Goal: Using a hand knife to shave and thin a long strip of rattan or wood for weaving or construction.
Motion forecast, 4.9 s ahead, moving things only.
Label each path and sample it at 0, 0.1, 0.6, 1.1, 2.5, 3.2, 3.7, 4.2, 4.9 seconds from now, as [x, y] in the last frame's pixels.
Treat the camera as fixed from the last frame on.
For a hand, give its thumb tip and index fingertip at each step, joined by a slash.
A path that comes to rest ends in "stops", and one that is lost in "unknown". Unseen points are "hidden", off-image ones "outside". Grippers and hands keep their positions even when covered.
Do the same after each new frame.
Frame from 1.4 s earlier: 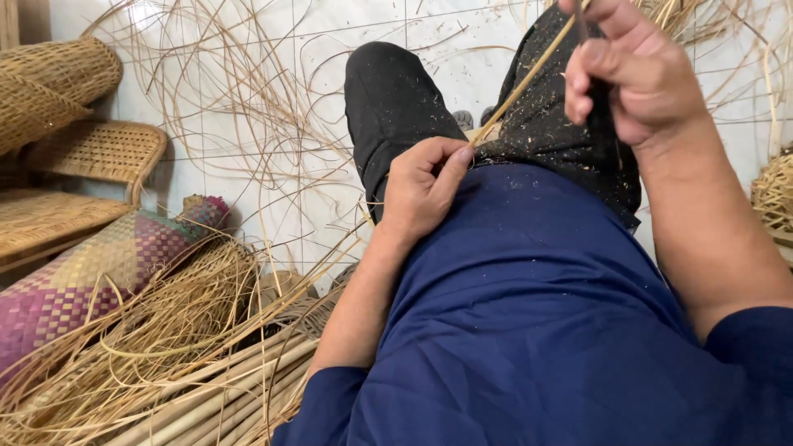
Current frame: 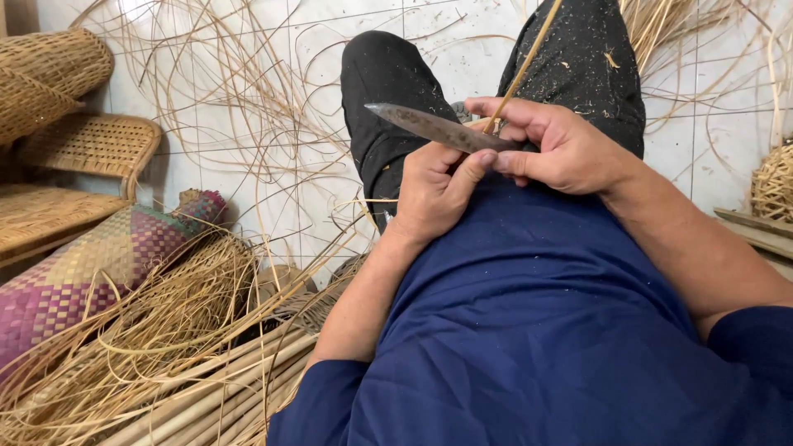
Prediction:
steel hand knife: [465, 136] [462, 135] [494, 94] [507, 100] [461, 115] [456, 133] [455, 134] [528, 69] [589, 28]
left hand: [493, 144]/[494, 158] [491, 143]/[488, 158] [463, 142]/[475, 122] [471, 144]/[480, 128] [464, 143]/[480, 141] [485, 145]/[478, 157] [481, 139]/[482, 139] [462, 142]/[472, 119] [456, 144]/[460, 143]
right hand: [492, 164]/[462, 104] [489, 164]/[463, 107] [519, 141]/[495, 80] [512, 144]/[482, 95] [498, 143]/[469, 94] [487, 156]/[462, 105] [489, 155]/[460, 110] [517, 137]/[512, 97] [560, 65]/[561, 31]

